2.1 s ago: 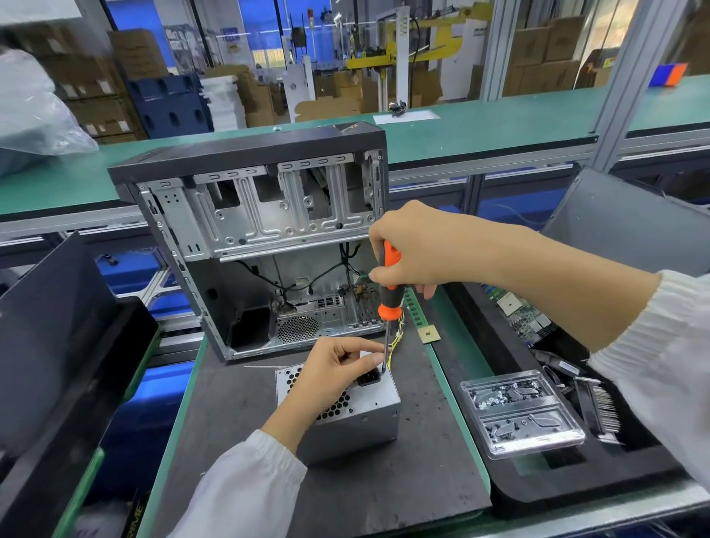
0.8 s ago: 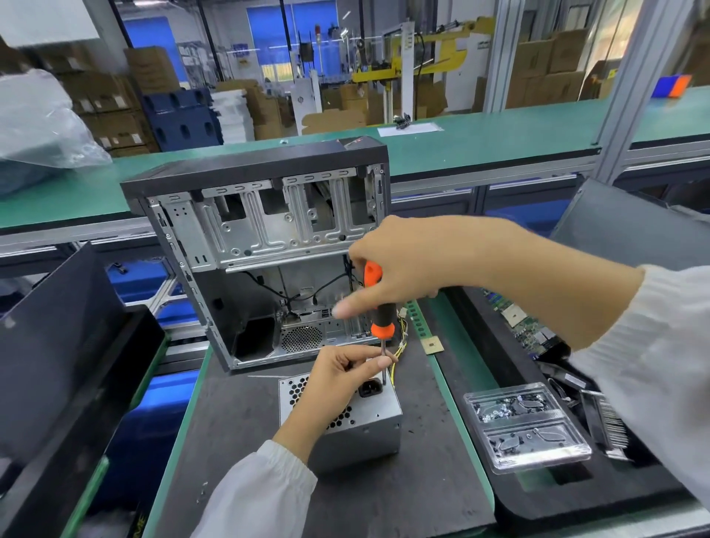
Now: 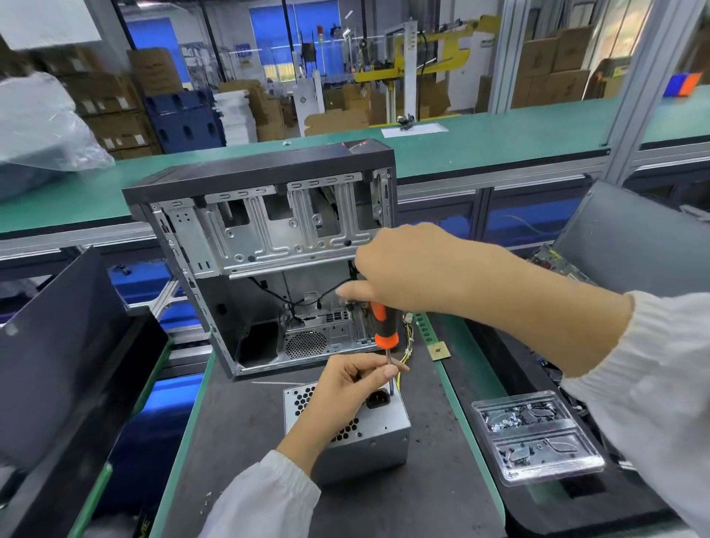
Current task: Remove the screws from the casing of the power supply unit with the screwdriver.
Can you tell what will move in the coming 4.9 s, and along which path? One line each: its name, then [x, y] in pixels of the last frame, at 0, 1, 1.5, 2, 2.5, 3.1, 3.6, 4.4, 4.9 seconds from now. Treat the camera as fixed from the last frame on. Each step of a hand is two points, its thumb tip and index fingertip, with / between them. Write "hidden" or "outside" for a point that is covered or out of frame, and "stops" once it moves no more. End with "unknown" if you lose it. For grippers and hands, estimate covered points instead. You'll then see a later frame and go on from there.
left hand: [394, 362]/[404, 365] [397, 362]/[404, 377] [403, 365]/[408, 383] [404, 370]/[410, 385] [403, 367]/[409, 385] [402, 365]/[405, 387] [404, 364]/[409, 383] [402, 347]/[409, 361] [406, 342]/[413, 360]
right hand: [330, 287]/[387, 274] [340, 300]/[404, 281] [333, 307]/[395, 266] [334, 301]/[395, 269] [339, 301]/[399, 276] [351, 291]/[386, 279] [353, 286]/[382, 280] [327, 316]/[363, 283] [348, 317]/[357, 288]

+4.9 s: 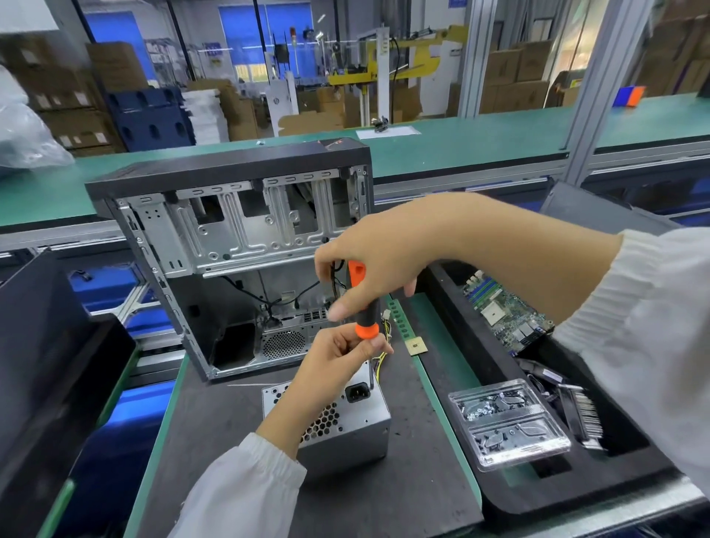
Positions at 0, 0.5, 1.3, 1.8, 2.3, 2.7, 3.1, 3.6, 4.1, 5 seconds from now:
orange and black screwdriver: [365, 314] [366, 312] [369, 314] [368, 319] [369, 318] [371, 316] [377, 306] [383, 311] [390, 309] [398, 322]
small silver screw: hidden hidden hidden hidden hidden hidden hidden [376, 389] [378, 387] [320, 360]
left hand: [385, 334]/[392, 351] [384, 337]/[390, 352] [388, 331]/[396, 345] [388, 334]/[395, 349] [390, 332]/[397, 349] [389, 336]/[396, 350] [384, 354]/[386, 355] [377, 385]/[374, 387] [374, 383]/[371, 385] [334, 349]/[331, 340]
right hand: [328, 309]/[336, 281] [322, 295]/[359, 276] [354, 317]/[341, 292] [341, 322]/[342, 281] [329, 307]/[366, 282] [344, 302]/[360, 284] [351, 274]/[367, 265] [359, 276]/[373, 269] [365, 274]/[380, 269] [394, 320]/[410, 303]

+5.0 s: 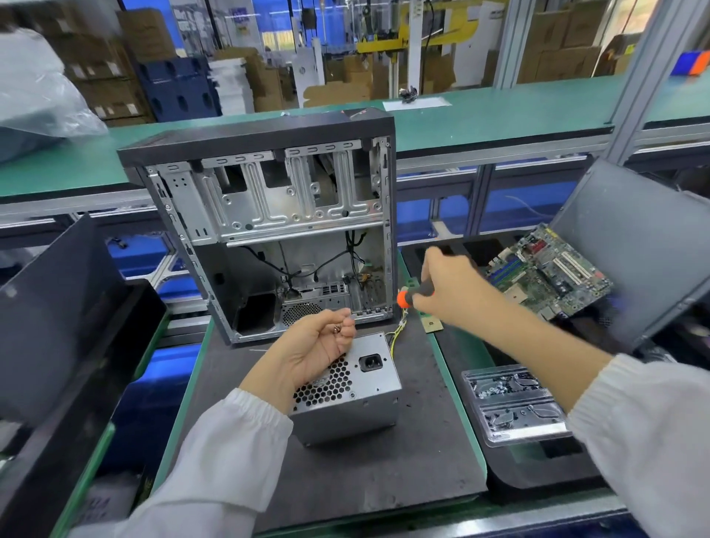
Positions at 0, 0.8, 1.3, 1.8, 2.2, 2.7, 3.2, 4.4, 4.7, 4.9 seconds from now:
orange and black screwdriver: [413, 295] [413, 382] [405, 391] stops
power supply unit body with circuit board: [345, 390] [345, 390] [339, 388] [308, 402] [315, 432] [318, 442] stops
grey U-shaped metal power supply cover: hidden hidden hidden [312, 362] [314, 391] stops
left hand: [350, 321]/[347, 311] [277, 355]/[282, 362] [286, 340]/[273, 382] [263, 373]/[265, 389] [251, 415]/[269, 392] [198, 438]/[217, 412] [214, 441]/[238, 430] [237, 465]/[236, 442] [229, 439]/[235, 424] [253, 395]/[266, 377]
right hand: [410, 295]/[427, 279] [410, 390]/[422, 376] [379, 315]/[392, 335] [356, 371]/[349, 350] [355, 406]/[357, 370] [357, 403]/[358, 370] [357, 404]/[359, 372] [358, 402]/[359, 372] [358, 405]/[357, 371] [358, 385]/[356, 355]

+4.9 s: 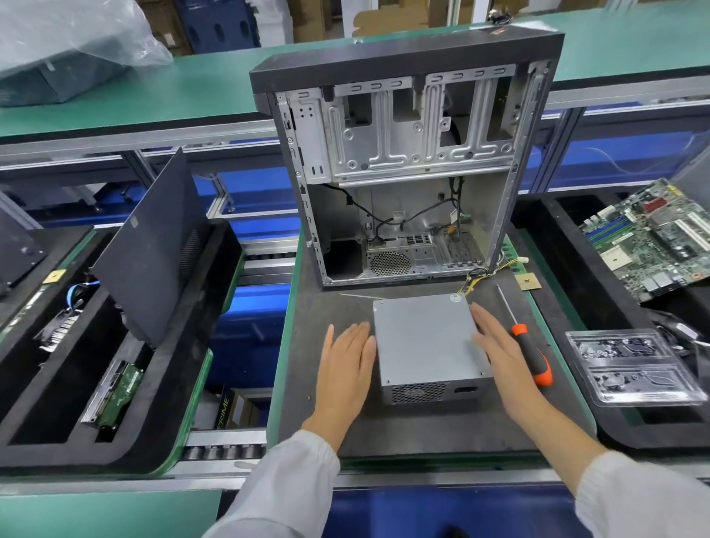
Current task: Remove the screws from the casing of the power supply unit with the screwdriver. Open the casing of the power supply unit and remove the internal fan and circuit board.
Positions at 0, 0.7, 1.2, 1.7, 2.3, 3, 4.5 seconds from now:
power supply unit body with circuit board: [429, 384] [413, 389] [418, 389] [431, 373] stops
grey U-shaped metal power supply cover: [427, 338] [407, 347] [409, 348] [410, 346] [413, 339] [413, 317] [435, 251]
left hand: [371, 337]/[376, 321] [377, 343]/[362, 313] [376, 342]/[363, 311] [377, 340]/[367, 310] [382, 329]/[373, 300] [381, 304]/[370, 279] [357, 271]/[360, 258]
right hand: [471, 336]/[466, 307] [442, 329]/[441, 307] [444, 333]/[443, 305] [443, 330]/[442, 303] [440, 319]/[444, 297] [433, 304]/[438, 280] [476, 261]/[459, 275]

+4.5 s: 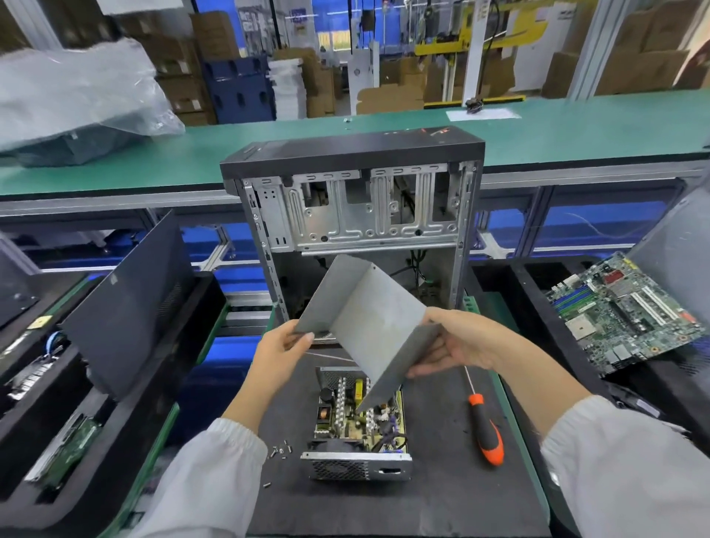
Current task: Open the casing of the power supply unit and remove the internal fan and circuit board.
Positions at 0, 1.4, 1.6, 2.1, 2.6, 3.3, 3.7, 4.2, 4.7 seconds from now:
orange and black screwdriver: [483, 419] [483, 419] [483, 419] [483, 419] [483, 419] [483, 419] [483, 419] [483, 417] [487, 378]
power supply unit body with circuit board: [358, 427] [351, 421] [354, 423] [395, 430] [407, 430] [414, 435] stops
grey U-shaped metal power supply cover: [372, 324] [291, 358] [284, 362] [299, 370] [307, 378] stops
left hand: [311, 336]/[315, 323] [229, 365]/[231, 388] [223, 370]/[223, 394] [244, 381]/[232, 403] [258, 389]/[254, 410] [308, 350]/[297, 337] [384, 366]/[385, 357] [438, 405]/[442, 392] [467, 454]/[469, 439]
right hand: [418, 332]/[408, 344] [337, 462]/[340, 434] [342, 463]/[346, 437] [389, 477]/[394, 455] [399, 478]/[401, 450] [411, 425]/[412, 437] [491, 404]/[486, 404] [473, 420]/[481, 396] [491, 377]/[466, 367]

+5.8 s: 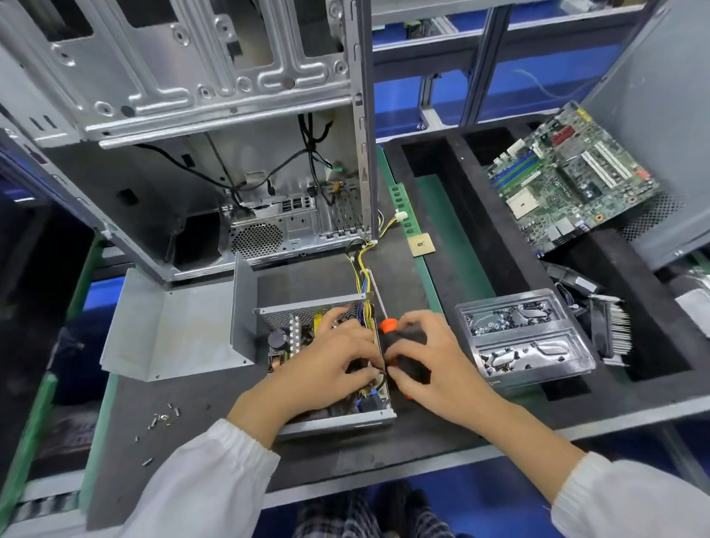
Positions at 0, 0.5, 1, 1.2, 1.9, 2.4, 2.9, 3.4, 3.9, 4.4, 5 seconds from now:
orange and black screwdriver: [397, 342] [406, 325] [406, 325] [406, 325] [406, 325] [406, 325] [406, 325] [406, 325] [403, 356] [398, 342] [421, 308]
left hand: [381, 359]/[382, 365] [383, 369]/[382, 356] [371, 358]/[383, 357] [369, 364]/[380, 358] [368, 372]/[380, 358] [367, 367]/[378, 358] [367, 368]/[373, 365] [398, 379]/[383, 357] [335, 350]/[369, 346] [327, 365]/[372, 349] [360, 384]/[367, 384]
right hand: [388, 371]/[385, 362] [389, 384]/[383, 381] [370, 400]/[368, 389] [372, 400]/[368, 385] [372, 395]/[372, 390] [377, 388]/[380, 387] [383, 374]/[384, 378] [385, 357]/[387, 352] [410, 352]/[384, 343] [405, 346]/[380, 314] [391, 309]/[402, 303]

